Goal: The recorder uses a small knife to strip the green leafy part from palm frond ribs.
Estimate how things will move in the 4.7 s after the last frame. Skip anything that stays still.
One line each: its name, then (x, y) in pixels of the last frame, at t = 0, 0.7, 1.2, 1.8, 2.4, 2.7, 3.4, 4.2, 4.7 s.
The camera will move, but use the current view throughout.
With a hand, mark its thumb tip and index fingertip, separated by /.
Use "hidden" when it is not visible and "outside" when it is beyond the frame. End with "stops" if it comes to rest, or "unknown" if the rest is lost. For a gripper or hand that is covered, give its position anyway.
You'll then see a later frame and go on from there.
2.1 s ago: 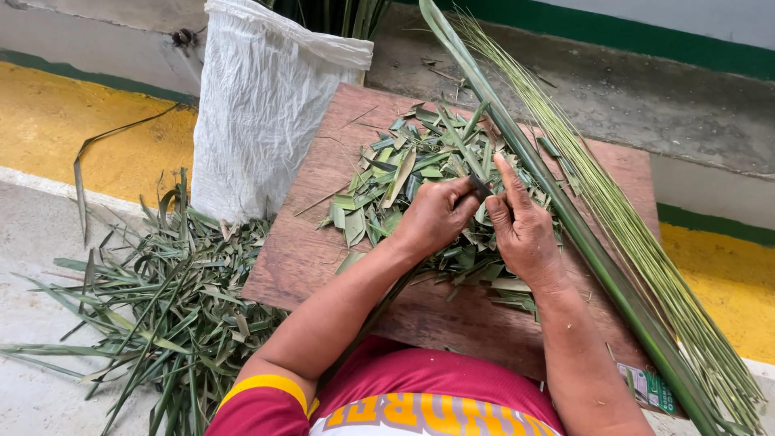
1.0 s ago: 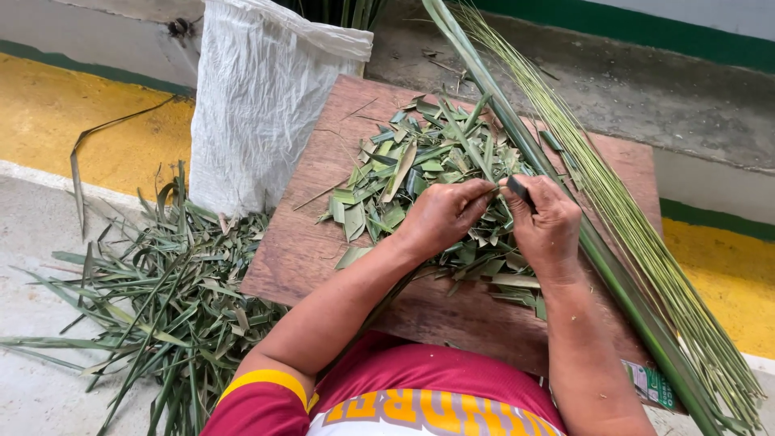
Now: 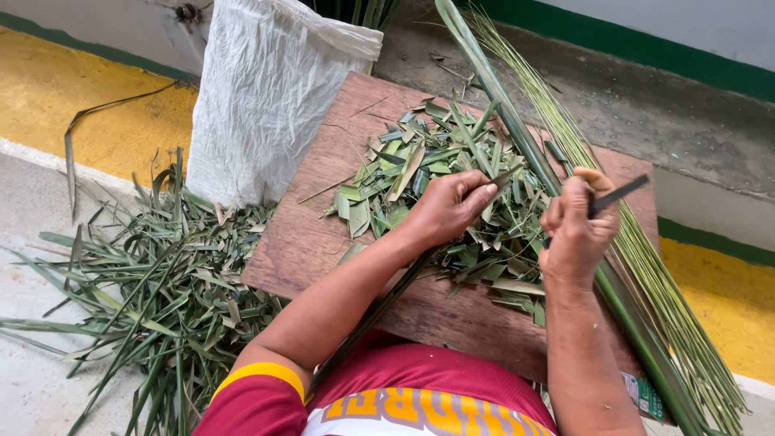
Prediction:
small knife with black handle: (608, 199) (534, 192) (501, 192) (502, 193) (551, 200) (557, 167) (500, 187) (523, 199) (556, 203)
single green palm leaflet: (402, 285) (406, 285) (412, 278) (413, 278) (421, 273) (408, 276) (404, 282) (398, 288) (398, 296)
left hand: (495, 192)/(494, 198) (494, 193)/(492, 205) (491, 183)/(491, 200) (490, 183)/(493, 203) (497, 194)/(500, 215) (492, 185)/(492, 207) (494, 201)/(485, 199) (495, 196)/(498, 192) (502, 213)/(506, 203)
right hand: (582, 180)/(571, 179) (556, 182)/(527, 165) (505, 199)/(488, 179) (504, 205)/(502, 175) (530, 183)/(529, 192) (536, 183)/(552, 164) (496, 195)/(501, 171) (503, 201)/(515, 171) (527, 188)/(527, 192)

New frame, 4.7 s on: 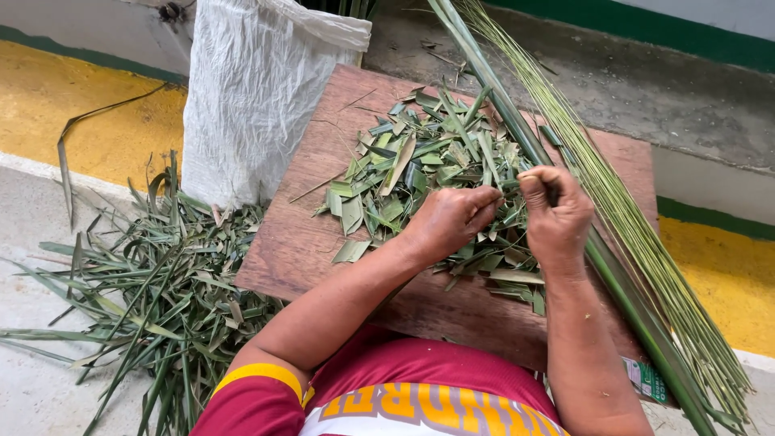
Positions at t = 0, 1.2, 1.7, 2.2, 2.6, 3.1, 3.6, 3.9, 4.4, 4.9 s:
small knife with black handle: (551, 194) (483, 178) (494, 178) (511, 188) (538, 193) (631, 171) (486, 177) (493, 175) (521, 163) (556, 153)
single green palm leaflet: (395, 293) hidden hidden (396, 284) (398, 286) (391, 280) (384, 299) (385, 301) (384, 309) (396, 281)
left hand: (496, 206)/(501, 196) (475, 187)/(471, 182) (477, 193)/(474, 190) (487, 192)/(490, 179) (492, 197)/(493, 184) (473, 180)/(476, 174) (479, 185)/(477, 172) (481, 191)/(482, 173) (484, 197)/(486, 183) (480, 174)/(480, 180)
right hand: (521, 180)/(522, 183) (490, 191)/(483, 165) (494, 188)/(486, 165) (495, 185)/(501, 170) (509, 183)/(511, 182) (624, 163)/(607, 174) (487, 194)/(482, 169) (492, 191)/(489, 170) (518, 177)/(522, 154) (544, 166)/(540, 149)

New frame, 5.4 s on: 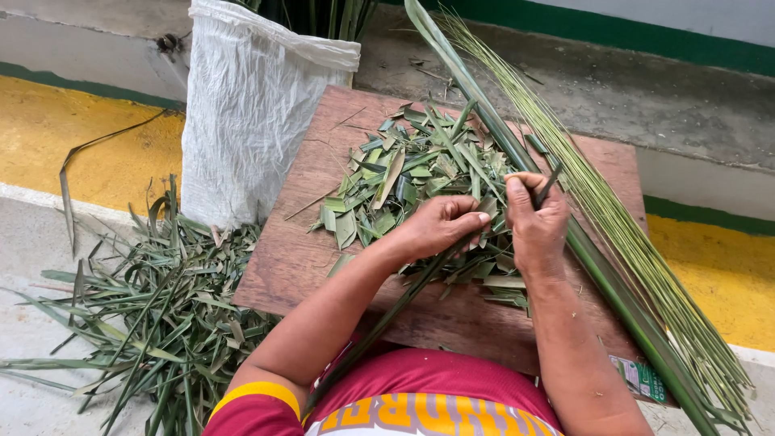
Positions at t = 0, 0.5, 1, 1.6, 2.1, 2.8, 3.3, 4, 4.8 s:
small knife with black handle: (545, 189) (515, 194) (487, 188) (486, 190) (537, 168) (480, 205) (465, 189) stops
single green palm leaflet: (406, 297) (397, 287) (394, 289) (397, 281) (400, 284) (394, 282) (391, 268) (389, 273) (385, 275)
left hand: (489, 216)/(485, 225) (475, 195)/(470, 202) (470, 189)/(468, 197) (471, 189)/(474, 202) (487, 209)/(486, 222) (466, 183)/(477, 185) (440, 157)/(456, 163) stops
right hand: (511, 183)/(506, 183) (488, 194)/(482, 194) (495, 193)/(471, 186) (488, 203)/(485, 179) (526, 178)/(541, 148) (467, 208)/(508, 155) (561, 338)/(589, 290) (500, 262)/(546, 221) (487, 279)/(539, 243)

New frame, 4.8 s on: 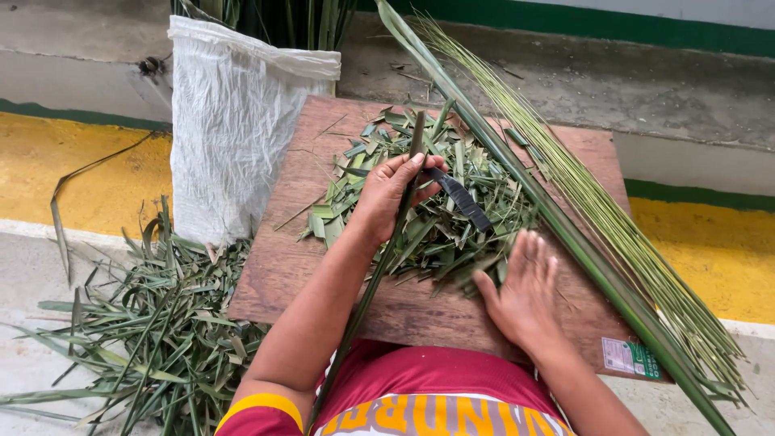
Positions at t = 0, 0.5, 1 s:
right hand: (479, 274)/(527, 234) (557, 224)/(547, 214) (511, 280)/(548, 241)

